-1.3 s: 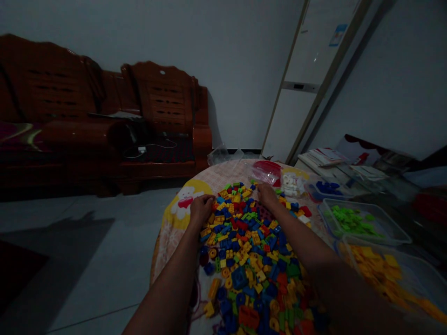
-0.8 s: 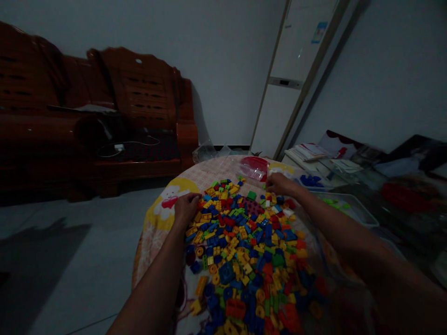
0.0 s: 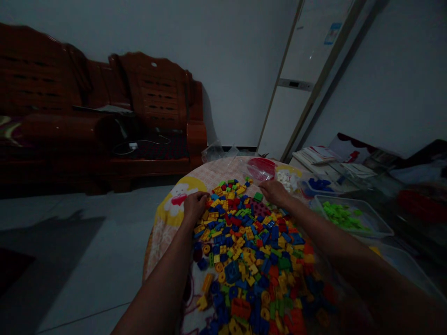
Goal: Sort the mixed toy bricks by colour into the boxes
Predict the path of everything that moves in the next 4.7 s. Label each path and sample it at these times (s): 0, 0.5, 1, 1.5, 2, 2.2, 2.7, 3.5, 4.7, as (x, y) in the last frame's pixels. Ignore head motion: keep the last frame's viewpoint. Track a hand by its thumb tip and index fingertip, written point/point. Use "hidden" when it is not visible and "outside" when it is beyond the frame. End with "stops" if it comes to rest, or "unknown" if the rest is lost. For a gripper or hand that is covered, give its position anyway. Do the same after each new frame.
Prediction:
small blue brick: (247, 183) (251, 189) (255, 196) (305, 190) hidden hidden hidden hidden hidden
right hand: (262, 189)/(259, 191) (248, 191)/(242, 188) (258, 198)/(252, 196) (300, 183)/(298, 183) (288, 183)/(285, 188) (263, 188)/(259, 190) (241, 188)/(234, 183) (254, 203)/(249, 201) (248, 212)/(251, 211)

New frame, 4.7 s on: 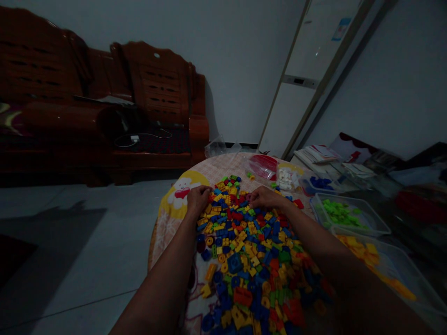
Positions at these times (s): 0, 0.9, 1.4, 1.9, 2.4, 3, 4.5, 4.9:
right hand: (250, 207)/(253, 206) (256, 196)/(254, 196) (254, 193)/(251, 189) (250, 193)/(246, 191) (268, 192)/(265, 190) (269, 191)/(262, 189) unknown

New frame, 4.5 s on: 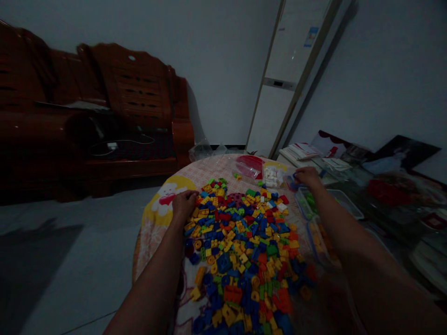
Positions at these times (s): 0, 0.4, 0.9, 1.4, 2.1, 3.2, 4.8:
small blue brick: (224, 182) (224, 182) (224, 182) (224, 182) hidden (296, 177) hidden

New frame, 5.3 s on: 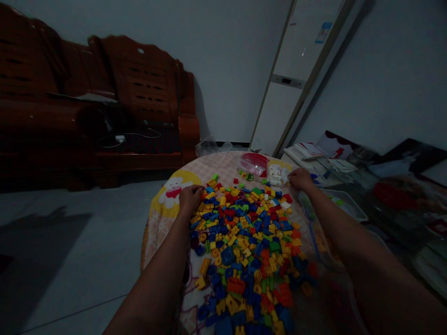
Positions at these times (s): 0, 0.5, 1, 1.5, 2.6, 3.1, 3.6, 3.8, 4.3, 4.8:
right hand: (276, 177)/(278, 176) (220, 197)/(218, 197) (221, 200)/(217, 202) (217, 196)/(216, 198) (275, 180)/(275, 183) (220, 199)/(218, 199) (208, 203)/(206, 198) (216, 191)/(217, 197) (267, 180)/(269, 179) (273, 173)/(274, 174)

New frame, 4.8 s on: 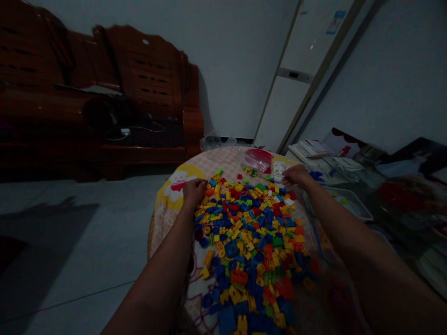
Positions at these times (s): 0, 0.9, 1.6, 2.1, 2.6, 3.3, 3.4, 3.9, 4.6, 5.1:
small blue brick: hidden (214, 200) (305, 170) hidden hidden hidden hidden hidden hidden hidden
right hand: (277, 169)/(278, 171) (216, 204)/(214, 202) (292, 163)/(292, 164) (243, 188)/(242, 188) (246, 201)/(244, 200) (252, 197)/(248, 194) (257, 195)/(251, 192) (227, 206)/(222, 205) (234, 207)/(232, 204) (266, 181)/(267, 180)

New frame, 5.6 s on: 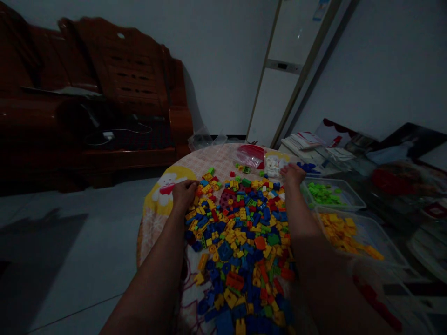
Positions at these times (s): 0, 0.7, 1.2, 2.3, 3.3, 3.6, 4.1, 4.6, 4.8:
left hand: (195, 184)/(199, 183) (196, 184)/(198, 182) (199, 180)/(200, 177) (235, 199)/(239, 198) (236, 201)/(238, 197) stops

